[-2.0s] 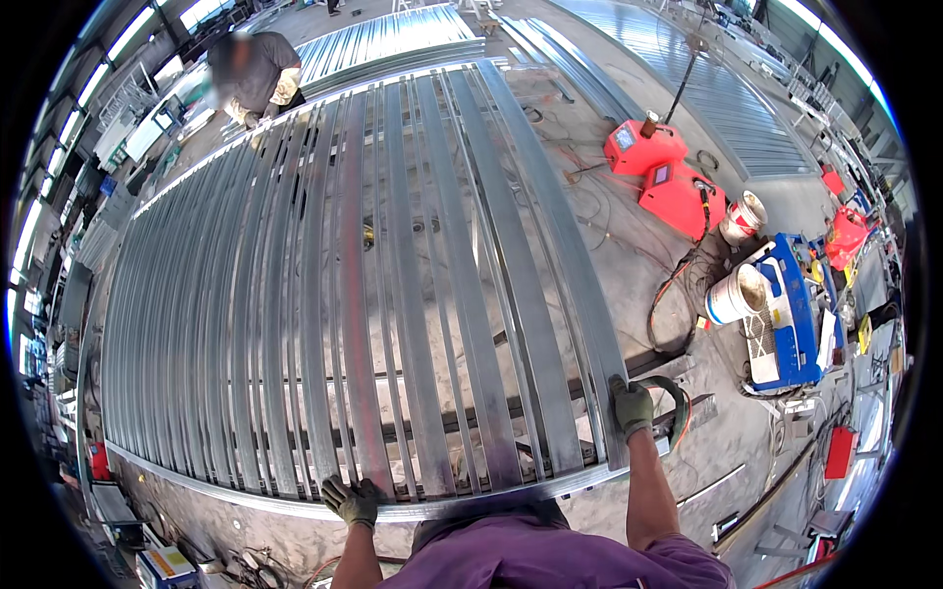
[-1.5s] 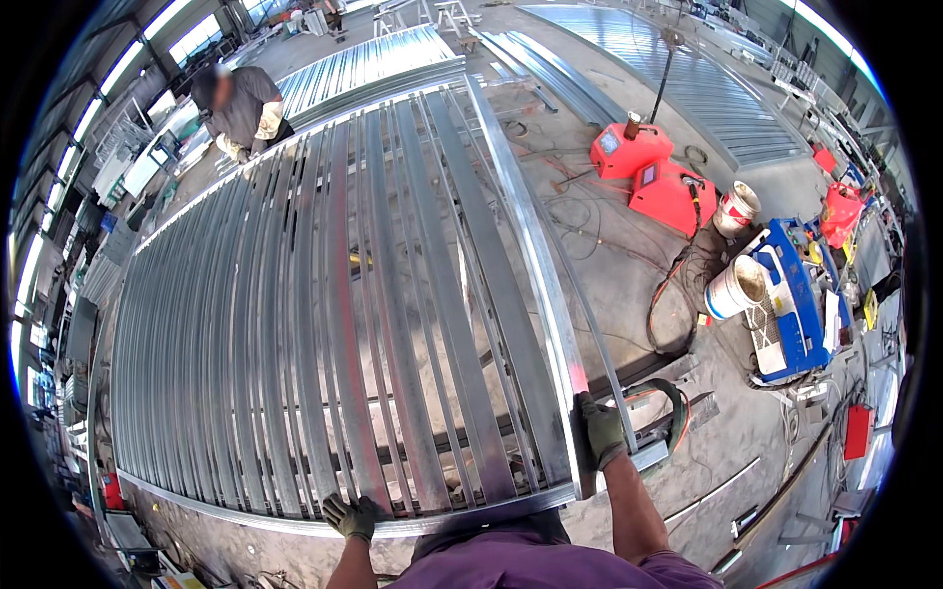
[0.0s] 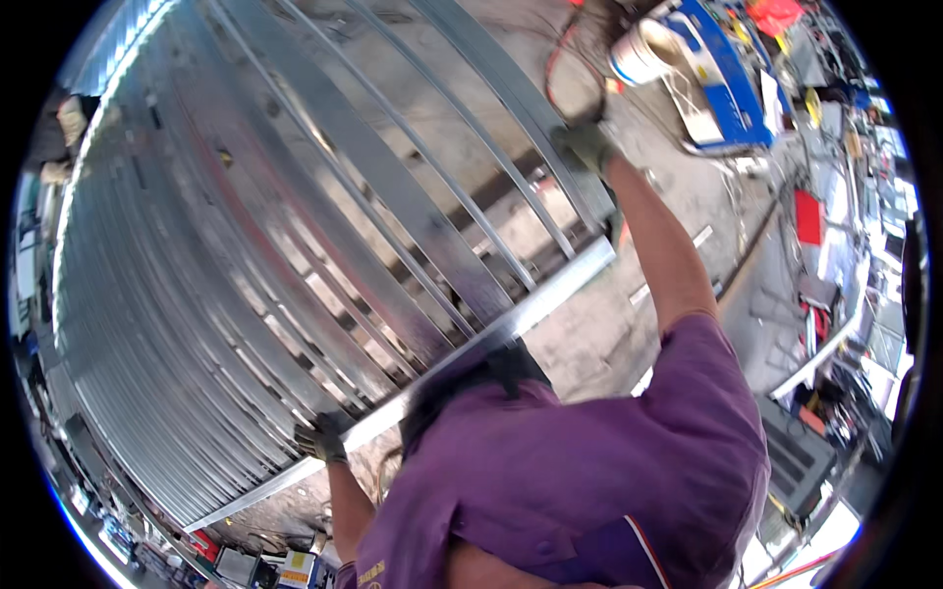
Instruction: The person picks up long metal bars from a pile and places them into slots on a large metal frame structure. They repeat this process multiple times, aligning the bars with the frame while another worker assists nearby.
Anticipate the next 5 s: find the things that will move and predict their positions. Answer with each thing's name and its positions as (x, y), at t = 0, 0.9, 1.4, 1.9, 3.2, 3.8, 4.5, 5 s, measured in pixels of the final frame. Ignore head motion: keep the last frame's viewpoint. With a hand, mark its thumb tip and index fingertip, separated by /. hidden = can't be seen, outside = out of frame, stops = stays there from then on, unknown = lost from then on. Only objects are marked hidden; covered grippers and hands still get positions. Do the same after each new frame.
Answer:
wide flat metal bar: (486, 62) (416, 12) (417, 12) (417, 9) (423, 10) (426, 11) stops
left hand: (320, 416)/(293, 427) (330, 411)/(300, 424) (332, 413)/(299, 424) (328, 411)/(296, 423) (342, 280)/(324, 269) (508, 255)/(500, 224) (517, 265)/(509, 238) (510, 265)/(503, 244)
right hand: (554, 130)/(560, 143) (534, 148)/(542, 162) (524, 145)/(537, 157) (522, 129)/(547, 151) (539, 118)/(559, 145) (534, 122)/(555, 146) stops

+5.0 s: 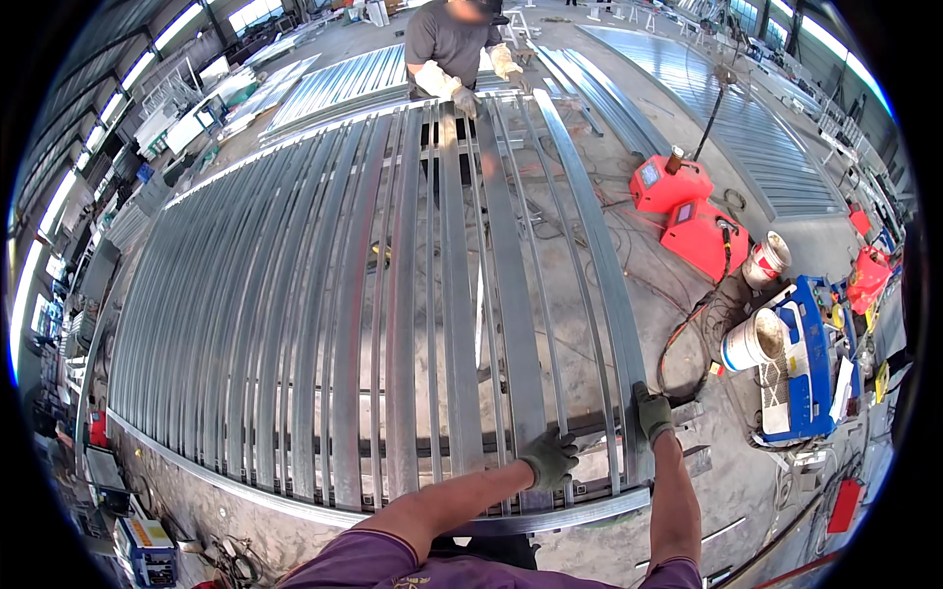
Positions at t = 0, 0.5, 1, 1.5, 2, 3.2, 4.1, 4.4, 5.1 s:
wide flat metal bar: (607, 262) (609, 261) (603, 258) (584, 263) (584, 262) (553, 272) (566, 263) (565, 266) (508, 279)
thin metal tube: (582, 272) (582, 272) (582, 272) hidden hidden (581, 277) (593, 311) (593, 310) (583, 282)
left hand: (568, 478)/(570, 462) (570, 474)/(566, 461) (592, 401)/(591, 401) (593, 348)/(598, 360) (594, 360)/(588, 375) (564, 377)/(562, 396) (573, 381)/(571, 399) (574, 374)/(571, 393) (512, 387)/(512, 407)
right hand: (638, 384)/(643, 404) (639, 386)/(644, 404) (633, 382)/(634, 398) (618, 400)/(609, 397) (605, 448)/(599, 456) (598, 440)/(610, 442) (602, 442)/(605, 447) (605, 441)/(606, 449) (560, 438)/(564, 445)

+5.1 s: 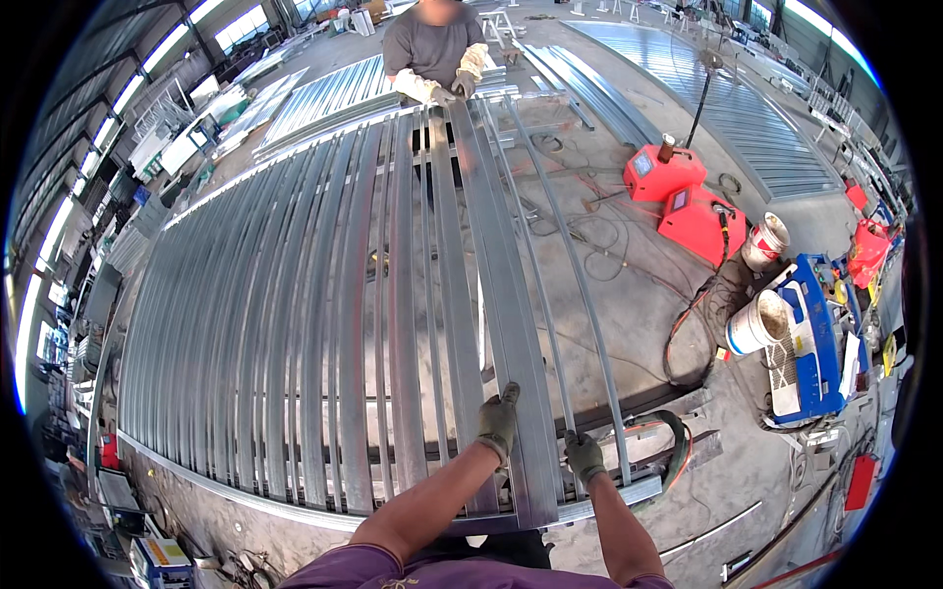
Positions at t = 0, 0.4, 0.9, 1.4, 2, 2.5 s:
wide flat metal bar: (504, 277) (489, 282) (459, 290) (458, 291) (453, 309) (467, 325)
thin metal tube: (539, 277) (539, 281) (559, 281) (568, 281) (551, 310) (551, 336)
left hand: (514, 383)/(516, 403) (504, 392)/(508, 412) (478, 392)/(485, 408) (475, 391)/(481, 410) (459, 386)/(469, 390) (462, 358)/(466, 363)
right hand: (567, 432)/(571, 438) (567, 429)/(563, 444) (595, 420)/(589, 438) (606, 426)/(598, 448) (578, 426)/(578, 447) (569, 426)/(564, 444)

